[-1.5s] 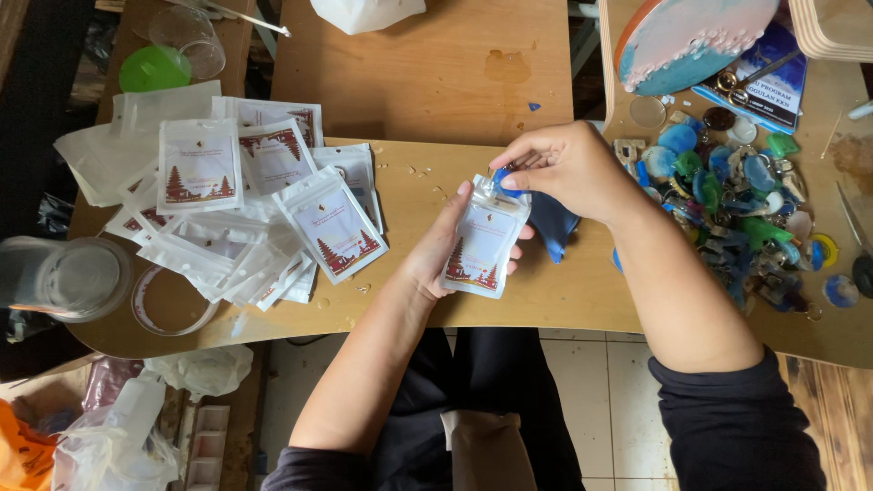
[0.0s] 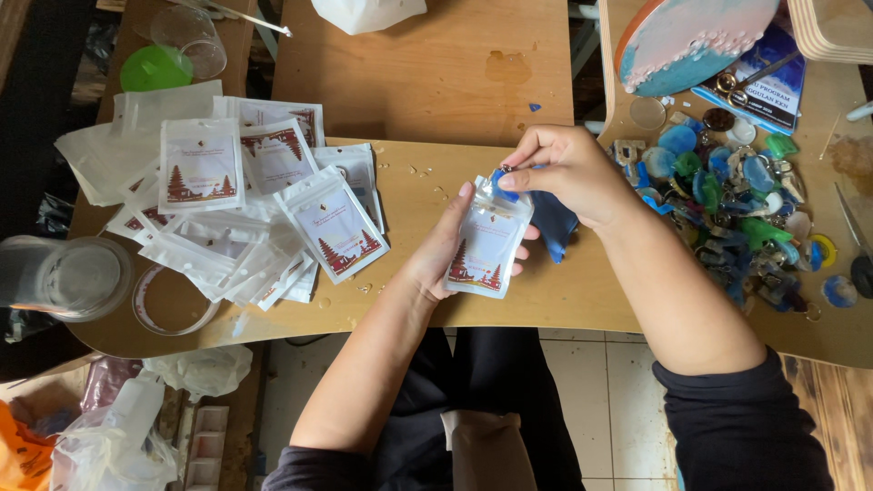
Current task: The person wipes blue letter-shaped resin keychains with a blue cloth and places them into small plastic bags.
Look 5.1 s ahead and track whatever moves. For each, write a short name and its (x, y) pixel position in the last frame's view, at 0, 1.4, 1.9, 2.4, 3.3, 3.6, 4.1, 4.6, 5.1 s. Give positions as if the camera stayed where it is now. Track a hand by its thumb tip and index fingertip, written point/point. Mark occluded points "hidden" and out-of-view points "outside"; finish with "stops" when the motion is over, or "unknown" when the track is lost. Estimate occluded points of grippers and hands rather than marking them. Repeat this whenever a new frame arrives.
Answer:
blue letter E resin keychain: (505, 190) (501, 202) (499, 207) (497, 212) (495, 213) (497, 212) (497, 214) stops
left hand: (470, 178)/(529, 221) (466, 179)/(528, 215) (465, 179)/(526, 210) (465, 177)/(526, 212) (459, 178)/(524, 205) (499, 221)/(518, 209) (499, 223)/(519, 206) (497, 218)/(514, 206) (478, 185)/(506, 194)
right hand: (501, 186)/(505, 165) (499, 192)/(494, 175) (505, 210)/(500, 183) (502, 213)/(501, 194) (503, 204)/(501, 192) (506, 199)/(504, 185) (506, 205)/(506, 193) (494, 203)/(495, 193) (503, 204)/(505, 191)

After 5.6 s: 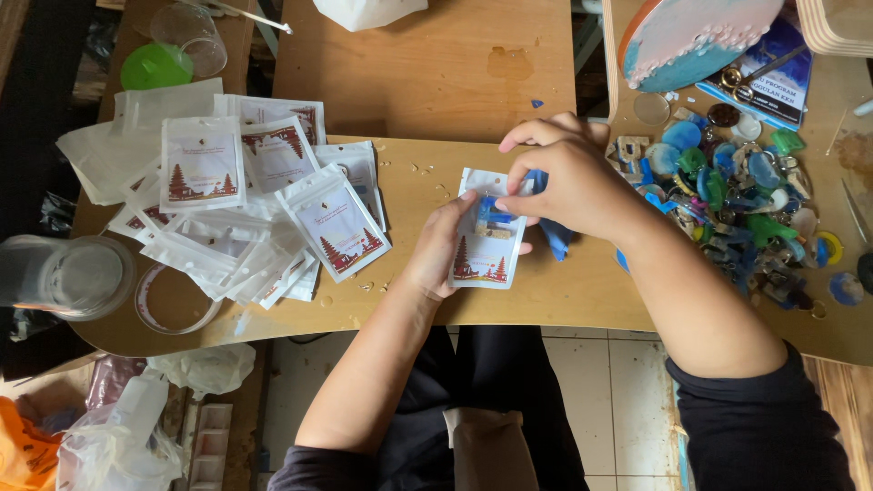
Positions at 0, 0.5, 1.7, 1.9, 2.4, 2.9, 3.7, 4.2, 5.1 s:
blue letter E resin keychain: (496, 218) (499, 222) (500, 239) (500, 241) (500, 241) (500, 239) (493, 222) stops
small plastic bag with printed card: (488, 230) (490, 231) (498, 237) (498, 238) (497, 238) (496, 233) (486, 212) stops
left hand: (480, 182)/(507, 193) (483, 185)/(512, 198) (489, 188)/(521, 209) (490, 193)/(522, 214) (488, 190)/(522, 209) (483, 190)/(517, 208) (471, 179)/(498, 182) (501, 197)/(493, 197) (498, 202)/(490, 200)
right hand: (504, 205)/(515, 195) (502, 213)/(504, 205) (504, 227)/(497, 220) (504, 228)/(497, 222) (502, 228)/(497, 225) (501, 232)/(493, 219) (503, 189)/(507, 186) (492, 199)/(497, 189) (488, 203)/(493, 184)

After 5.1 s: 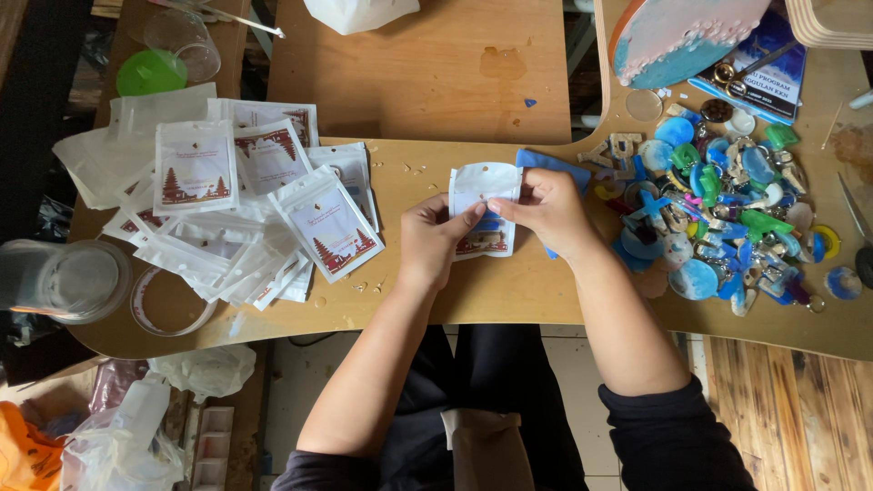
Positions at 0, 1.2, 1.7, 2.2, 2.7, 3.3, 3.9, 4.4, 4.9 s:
left hand: (491, 204)/(483, 201) (477, 163)/(474, 166) (498, 173)/(486, 172) (491, 170)/(483, 172) (476, 171)/(480, 172) (467, 161)/(483, 159) (456, 162)/(474, 167) stops
right hand: (481, 204)/(486, 185) (506, 163)/(505, 163) (488, 174)/(493, 170) (488, 171)/(490, 169) (495, 165)/(494, 165) (512, 158)/(499, 157) (520, 158)/(510, 162) (528, 160)/(526, 168) (529, 160)/(516, 159)

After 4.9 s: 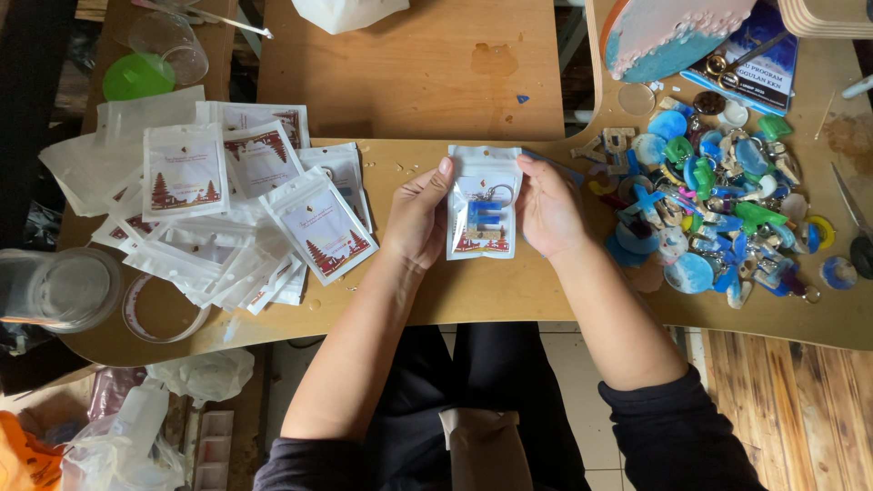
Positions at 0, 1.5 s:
blue letter E resin keychain: (486, 215) (438, 208)
small plastic bag with printed card: (483, 202) (437, 197)
left hand: (453, 160)/(470, 170) (300, 245)/(260, 199)
right hand: (521, 157)/(508, 156) (459, 158)/(463, 150)

